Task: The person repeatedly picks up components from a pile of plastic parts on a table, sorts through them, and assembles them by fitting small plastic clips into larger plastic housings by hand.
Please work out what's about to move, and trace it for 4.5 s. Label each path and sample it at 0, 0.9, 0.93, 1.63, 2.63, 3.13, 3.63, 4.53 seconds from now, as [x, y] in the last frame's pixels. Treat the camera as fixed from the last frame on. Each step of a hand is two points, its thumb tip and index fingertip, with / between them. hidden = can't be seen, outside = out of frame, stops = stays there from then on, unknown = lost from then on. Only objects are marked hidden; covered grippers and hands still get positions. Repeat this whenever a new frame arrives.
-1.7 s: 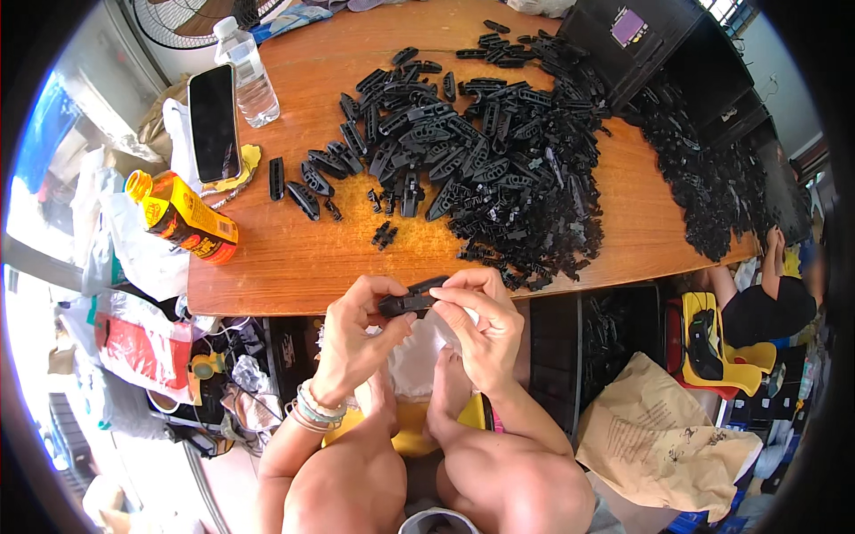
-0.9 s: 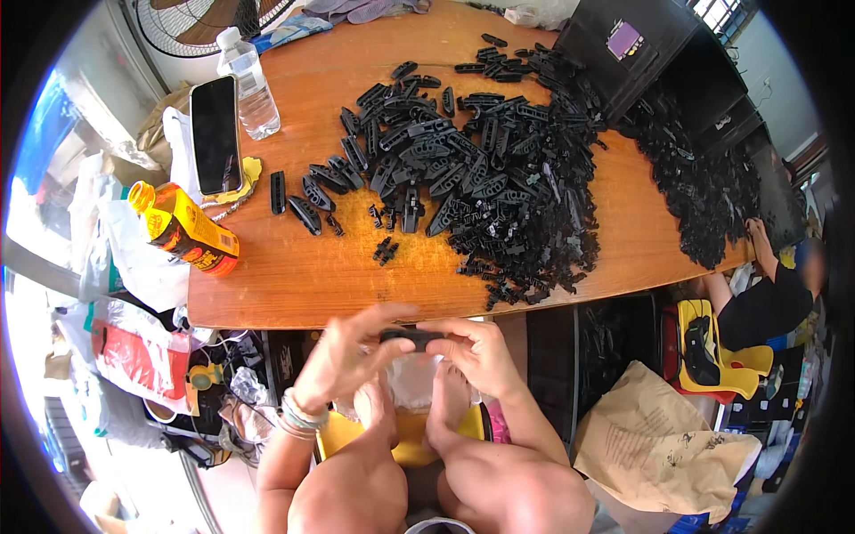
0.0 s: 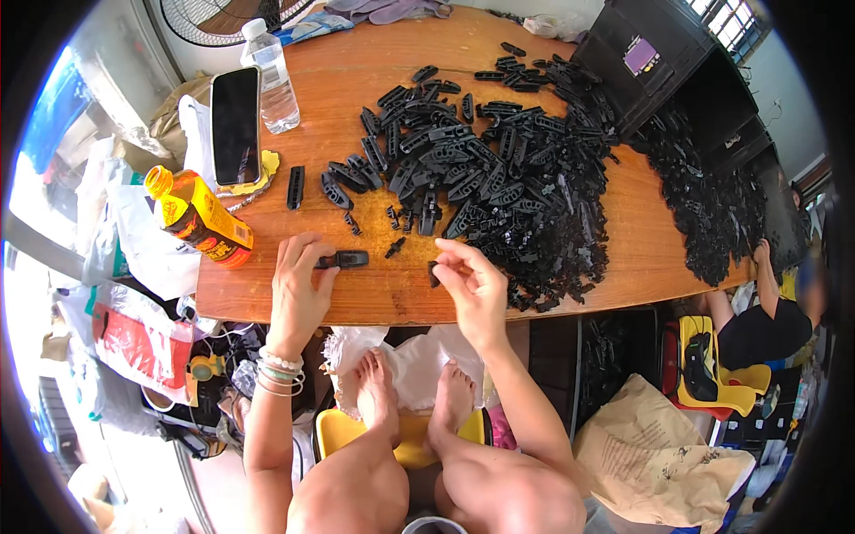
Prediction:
black plastic housing: [342, 259] [415, 316] [416, 316] [439, 351] hidden hidden hidden hidden
black plastic housing: [335, 191] [335, 191] [335, 191] [335, 191] [416, 292] [427, 321] [415, 324] hidden
black plastic housing: [295, 187] [295, 187] [295, 187] [295, 187] [295, 187] [295, 187] [295, 187] [322, 237]
small black plastic clip: [434, 272] [429, 318] [430, 318] hidden hidden hidden hidden hidden
small black plastic clip: [395, 247] [395, 247] [395, 247] [395, 247] [451, 310] [447, 329] hidden hidden
small black plastic clip: [351, 223] [351, 223] [351, 223] [351, 223] [351, 223] [351, 223] [351, 223] [370, 250]
left hand: [327, 271]/[324, 248] [420, 327]/[406, 301] [419, 327]/[405, 301] [360, 269]/[359, 254] [404, 290]/[402, 281] [426, 332]/[409, 306] [411, 328]/[392, 315] [298, 239]/[302, 227]
right hand: [436, 266]/[436, 246] [440, 316]/[438, 301] [441, 316]/[439, 301] [444, 344]/[444, 329] [458, 302]/[452, 289] [450, 317]/[446, 304] [432, 332]/[432, 310] [380, 257]/[384, 249]

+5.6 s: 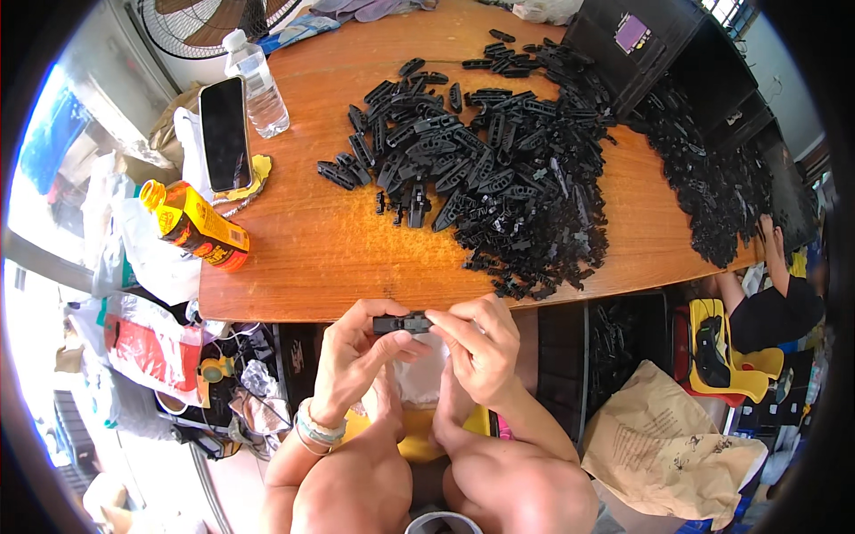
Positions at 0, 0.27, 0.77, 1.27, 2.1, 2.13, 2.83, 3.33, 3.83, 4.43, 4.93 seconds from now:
black plastic housing: hidden hidden hidden hidden [337, 236] [337, 236] [328, 250] [406, 316] [415, 330] [421, 340] hidden
small black plastic clip: hidden hidden hidden hidden [443, 279] [441, 280] [430, 287] [431, 315] [424, 329] hidden hidden
left hand: [407, 336]/[403, 314] [405, 334]/[403, 317] [362, 144]/[356, 117] [395, 202]/[386, 173] [319, 208]/[324, 197] [320, 216]/[326, 205] [306, 256]/[310, 233] [397, 329]/[392, 304] [421, 341]/[416, 318] [422, 347]/[416, 328] [402, 280]/[388, 268]
right hand: [438, 323]/[434, 308] [421, 337]/[426, 312] [431, 244]/[430, 234] [409, 263]/[414, 255] [449, 289]/[456, 278] [448, 289]/[454, 277] [446, 296]/[446, 288] [454, 316]/[455, 307] [440, 335]/[437, 322] [440, 351]/[436, 328] [527, 299]/[531, 286]

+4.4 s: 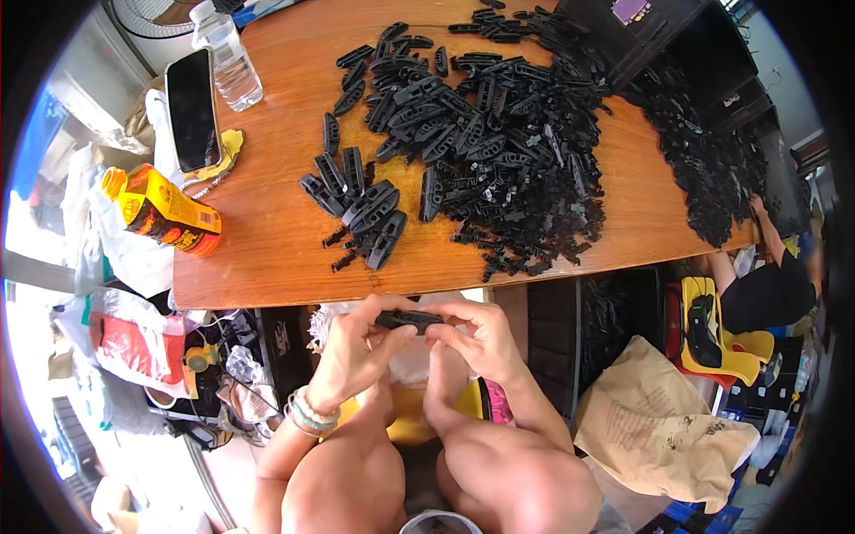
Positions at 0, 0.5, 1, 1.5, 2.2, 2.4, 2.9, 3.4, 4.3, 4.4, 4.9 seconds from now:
black plastic housing: [386, 239] [389, 238] [378, 256] [412, 289] [430, 319] [421, 322] [405, 324] [419, 324] hidden hidden hidden
black plastic housing: [375, 211] [375, 211] [375, 211] [375, 211] [375, 211] [375, 211] [375, 211] [375, 211] [395, 235] [399, 246] [398, 284]
small black plastic clip: hidden hidden hidden hidden hidden hidden hidden hidden [414, 257] [411, 257] [413, 286]
left hand: [410, 329]/[403, 308] [386, 257]/[370, 243] [372, 275]/[359, 260] [406, 305]/[395, 288] [422, 332]/[406, 286] [424, 338]/[418, 300] [415, 337]/[405, 312] [389, 321]/[382, 304] [367, 233]/[375, 226] [374, 245]/[384, 233] [401, 302]/[400, 269]
right hand: [429, 333]/[424, 307] [520, 275]/[525, 261] [554, 276]/[557, 257] [549, 265]/[553, 257] [446, 306]/[448, 290] [439, 314]/[439, 298] [438, 331]/[427, 323] [432, 329]/[434, 308] [422, 264]/[419, 251] [424, 268]/[423, 256] [425, 290]/[434, 274]

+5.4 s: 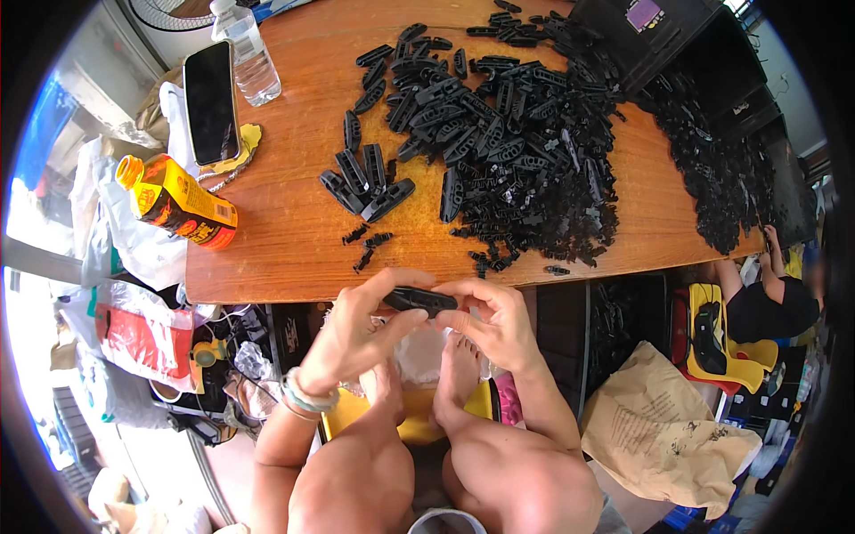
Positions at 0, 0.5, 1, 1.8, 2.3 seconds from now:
black plastic housing: [387, 200] [385, 199] [401, 262] [431, 304] [431, 304]
left hand: [420, 314]/[419, 277] [378, 210]/[361, 200] [397, 280]/[387, 256] [427, 319]/[415, 295] [428, 315]/[420, 292]
right hand: [439, 318]/[436, 289] [497, 268]/[502, 259] [487, 261]/[490, 256] [457, 298]/[460, 289] [463, 302]/[466, 293]

